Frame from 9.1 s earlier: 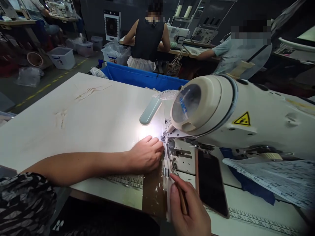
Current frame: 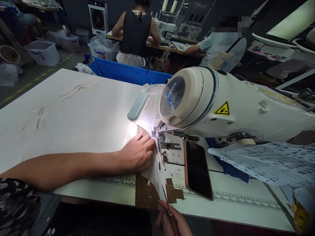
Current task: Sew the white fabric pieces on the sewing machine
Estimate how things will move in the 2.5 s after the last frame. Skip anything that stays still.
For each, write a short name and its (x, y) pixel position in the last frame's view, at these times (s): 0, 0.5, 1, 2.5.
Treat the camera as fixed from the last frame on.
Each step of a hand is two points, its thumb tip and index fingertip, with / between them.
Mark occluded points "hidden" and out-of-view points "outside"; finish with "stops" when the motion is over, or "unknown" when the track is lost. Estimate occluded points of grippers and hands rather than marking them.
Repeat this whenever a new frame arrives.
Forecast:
wooden-handled awl: hidden hidden (176, 196) (164, 161)
white fabric piece: (156, 167) (161, 175) (159, 176) (154, 163)
left hand: (150, 156)/(147, 154) (151, 147)/(145, 150) (151, 138)/(150, 141) (154, 139)/(150, 141)

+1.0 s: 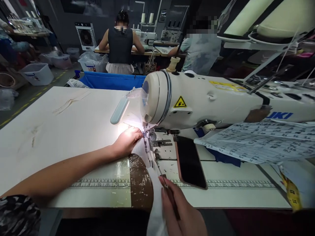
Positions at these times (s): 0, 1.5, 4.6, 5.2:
wooden-handled awl: (167, 189) (154, 158) (165, 183) (160, 172)
white fabric piece: (152, 174) (146, 162) (149, 188) (145, 182)
left hand: (142, 139)/(141, 142) (144, 139)/(141, 141) (139, 146)/(143, 149) (139, 145)/(141, 147)
right hand: (163, 190)/(158, 176) (158, 161)/(152, 152) (158, 187)/(155, 182) (154, 173)/(150, 170)

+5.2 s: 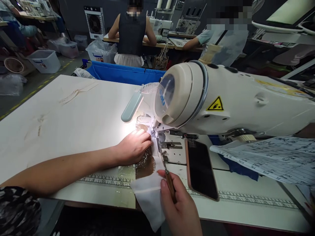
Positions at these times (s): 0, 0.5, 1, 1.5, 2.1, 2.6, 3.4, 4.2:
wooden-handled awl: (168, 177) (166, 167) (166, 167) (150, 176) (164, 163) (162, 159) (160, 156) (161, 154)
white fabric piece: (152, 186) (149, 177) (149, 175) (139, 176) (148, 165) (147, 163) (147, 162) (148, 159)
left hand: (147, 145)/(149, 147) (148, 149)/(150, 150) (146, 148)/(147, 145) (151, 146)/(148, 148) (151, 136)/(150, 139) (152, 136)/(150, 140) (148, 138)/(150, 137) (150, 135)/(147, 138)
right hand: (162, 178)/(157, 173) (158, 170)/(154, 163) (160, 168)/(157, 162) (147, 182)/(141, 168) (167, 168)/(163, 157) (166, 162)/(161, 153) (165, 162)/(160, 152) (168, 163)/(161, 153)

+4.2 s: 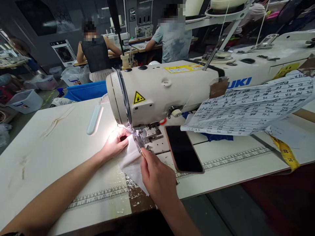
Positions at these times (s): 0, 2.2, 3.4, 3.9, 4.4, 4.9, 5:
wooden-handled awl: (141, 150) hidden (145, 174) (140, 166) (139, 167) (165, 171) (165, 171)
white fabric piece: (133, 159) (140, 177) (140, 169) (137, 160) (138, 157) (137, 153) (136, 152)
left hand: (130, 137)/(130, 140) (131, 156)/(138, 146) (135, 163)/(139, 149) (132, 155)/(135, 148) (134, 157)/(138, 147) (136, 159)/(138, 149) (134, 159)/(138, 150)

